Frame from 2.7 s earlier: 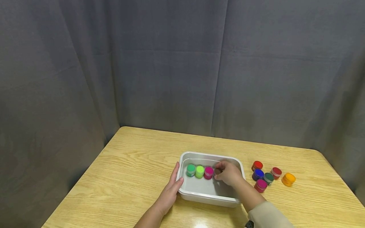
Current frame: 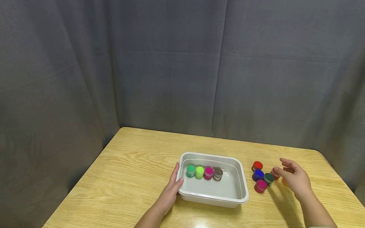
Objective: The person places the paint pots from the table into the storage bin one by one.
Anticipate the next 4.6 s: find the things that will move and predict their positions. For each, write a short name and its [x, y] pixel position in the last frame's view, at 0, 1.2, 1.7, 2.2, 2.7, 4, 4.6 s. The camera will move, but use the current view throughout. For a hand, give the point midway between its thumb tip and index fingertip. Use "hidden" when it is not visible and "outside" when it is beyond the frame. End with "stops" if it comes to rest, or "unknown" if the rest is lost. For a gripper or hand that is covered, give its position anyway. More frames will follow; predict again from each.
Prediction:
orange paint pot: [285, 182] [289, 179] [289, 179] [290, 171] [272, 160] [213, 165] [199, 173]
right hand: [272, 160] [283, 170] [283, 172] [284, 164] [268, 155] [210, 160] [197, 169]

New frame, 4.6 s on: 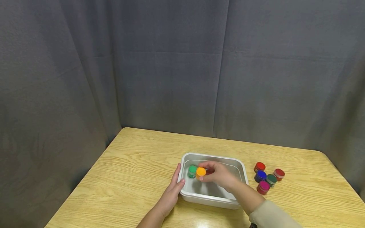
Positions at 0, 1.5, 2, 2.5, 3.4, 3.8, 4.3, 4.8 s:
orange paint pot: [201, 174] [193, 179] stops
right hand: [198, 169] [192, 176] [194, 173] [204, 167] [239, 161] [252, 168] [258, 175] [259, 178]

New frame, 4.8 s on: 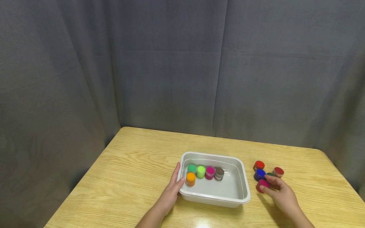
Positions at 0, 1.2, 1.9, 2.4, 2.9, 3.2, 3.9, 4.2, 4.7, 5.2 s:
magenta paint pot: [262, 186] [263, 180] [250, 165] [228, 163] [210, 168] [206, 172] [202, 176] [201, 177] [200, 180] [200, 180]
right hand: [258, 177] [257, 173] [245, 159] [224, 157] [207, 163] [203, 166] [199, 173] [198, 173] [198, 175] [204, 168]

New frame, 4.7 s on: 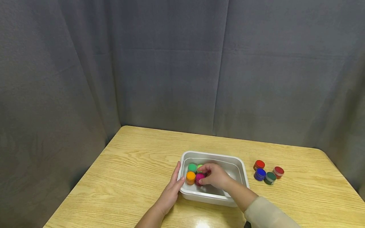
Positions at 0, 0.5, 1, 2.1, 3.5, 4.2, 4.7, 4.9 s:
dark green paint pot: [270, 178] [270, 178] [270, 178] [270, 178] [270, 178] [275, 174] [265, 168] [260, 167]
right hand: [198, 174] [204, 167] [220, 158] [261, 163] [265, 170] [269, 166] [259, 161] [254, 160]

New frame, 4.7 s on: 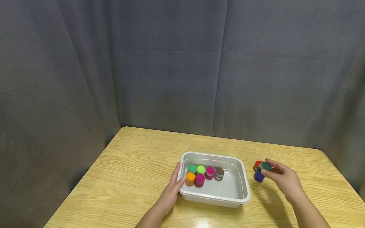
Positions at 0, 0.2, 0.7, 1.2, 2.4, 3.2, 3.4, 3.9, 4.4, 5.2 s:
dark green paint pot: [265, 168] [259, 167] [243, 165] [226, 166] [211, 177] [209, 181] stops
right hand: [259, 162] [254, 161] [238, 159] [223, 161] [208, 174] [207, 177] [207, 176] [212, 168] [230, 157] [261, 155]

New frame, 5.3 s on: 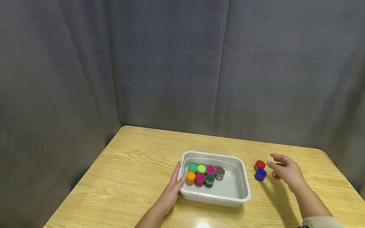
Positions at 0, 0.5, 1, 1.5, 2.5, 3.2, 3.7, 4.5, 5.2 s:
dark red paint pot: [277, 175] [277, 175] [277, 175] [278, 172] [276, 167] [259, 159] [240, 162] [221, 171] [220, 177]
right hand: [265, 156] [273, 159] [274, 162] [273, 164] [271, 161] [254, 153] [236, 157] [218, 167] [216, 174]

